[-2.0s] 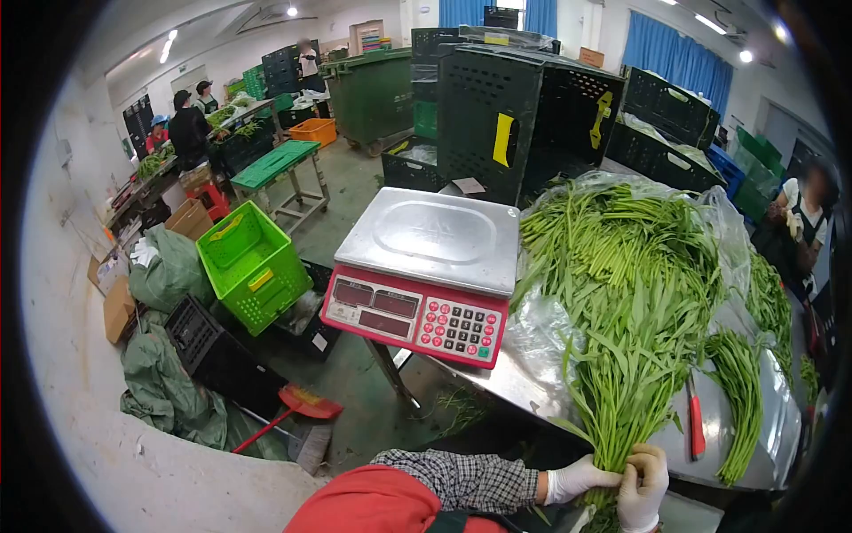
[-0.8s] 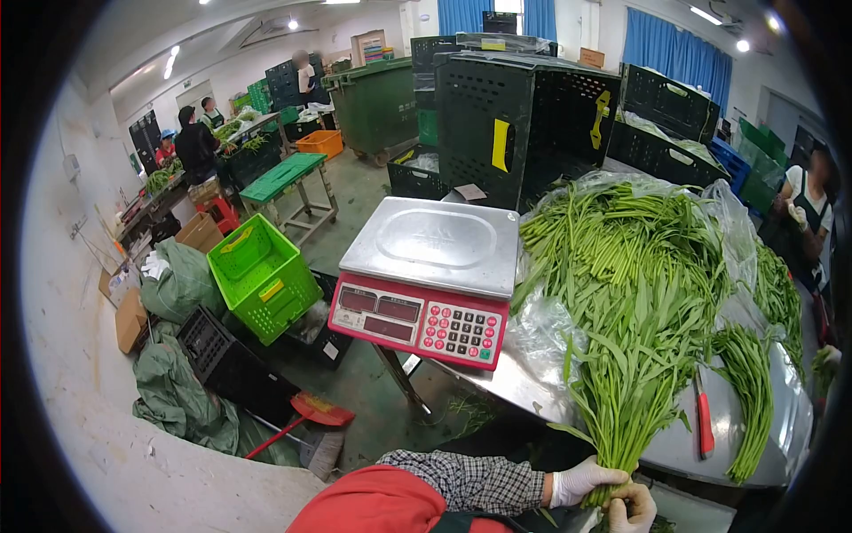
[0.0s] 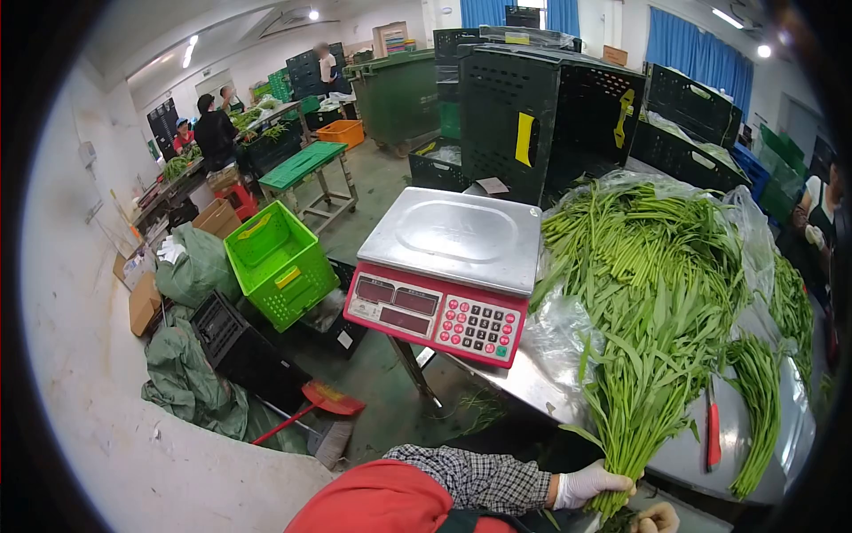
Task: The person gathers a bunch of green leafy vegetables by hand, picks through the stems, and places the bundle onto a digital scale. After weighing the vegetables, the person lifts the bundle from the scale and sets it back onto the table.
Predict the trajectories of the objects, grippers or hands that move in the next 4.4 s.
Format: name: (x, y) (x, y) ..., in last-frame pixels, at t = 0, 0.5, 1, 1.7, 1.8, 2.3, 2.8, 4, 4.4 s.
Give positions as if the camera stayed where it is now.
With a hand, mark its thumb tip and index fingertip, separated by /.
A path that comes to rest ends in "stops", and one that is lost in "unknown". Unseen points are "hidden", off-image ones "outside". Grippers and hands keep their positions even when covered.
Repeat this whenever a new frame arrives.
right hand: (641, 519)/(643, 516) (624, 495)/(654, 469) (601, 495)/(646, 464) (613, 493)/(632, 482) (613, 494)/(630, 486) (613, 497)/(627, 493) (612, 494)/(620, 494) (657, 501)/(653, 499) (651, 499)/(651, 496)

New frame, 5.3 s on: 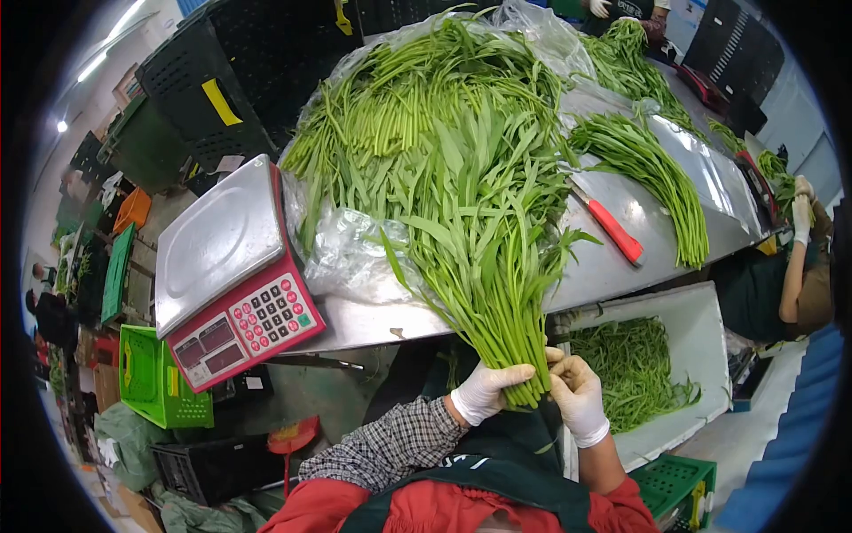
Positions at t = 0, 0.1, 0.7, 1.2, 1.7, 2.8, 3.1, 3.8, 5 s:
bunch of green leafy vegetables: (495, 286) (491, 286) (478, 284) (483, 281) (474, 283) (358, 203) (327, 205) (345, 211) (348, 212)
left hand: (530, 369)/(544, 342) (532, 370)/(544, 339) (527, 374)/(536, 345) (528, 368)/(533, 338) (522, 375)/(527, 359) (431, 278)/(427, 267) (412, 281)/(404, 262) (423, 279)/(425, 267) (422, 279)/(418, 260)
right hand: (549, 378)/(552, 376) (551, 375)/(552, 376) (536, 380)/(533, 354) (531, 383)/(528, 357) (554, 360)/(548, 340) (523, 258)/(519, 251) (354, 205)/(329, 181) (426, 194)/(417, 173) (435, 193)/(424, 178)

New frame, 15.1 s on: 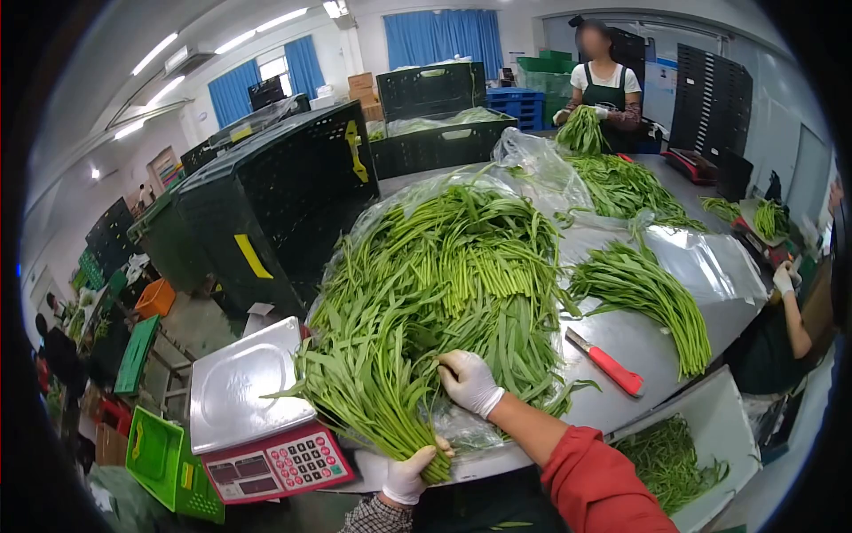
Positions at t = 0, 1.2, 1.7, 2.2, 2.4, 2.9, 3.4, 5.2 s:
right hand: (442, 368)/(439, 361) (443, 368)/(440, 360) (452, 371)/(451, 361) (557, 422)/(564, 411) (562, 422)/(568, 409) (564, 423)/(567, 417) (599, 380)/(600, 377) (617, 429)/(619, 414)

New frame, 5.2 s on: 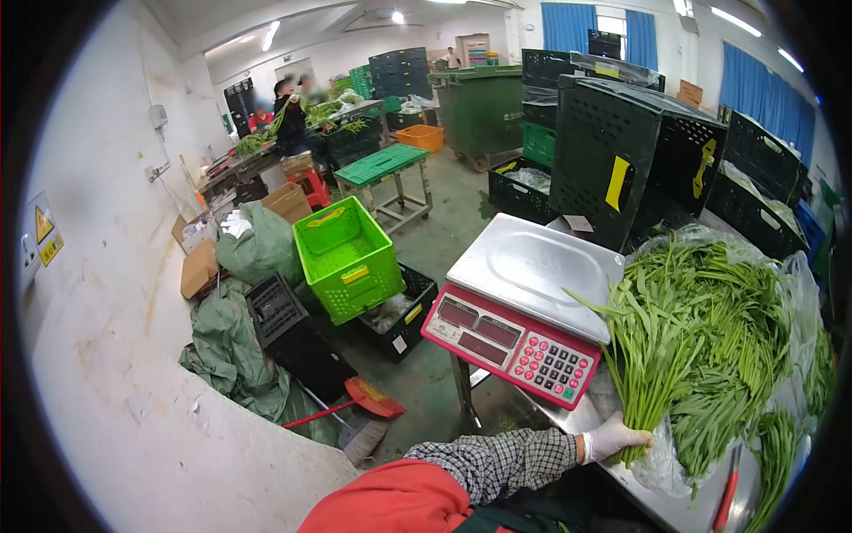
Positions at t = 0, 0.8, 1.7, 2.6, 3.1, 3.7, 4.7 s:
right hand: (712, 532)/(719, 525) (679, 428)/(679, 425) stops

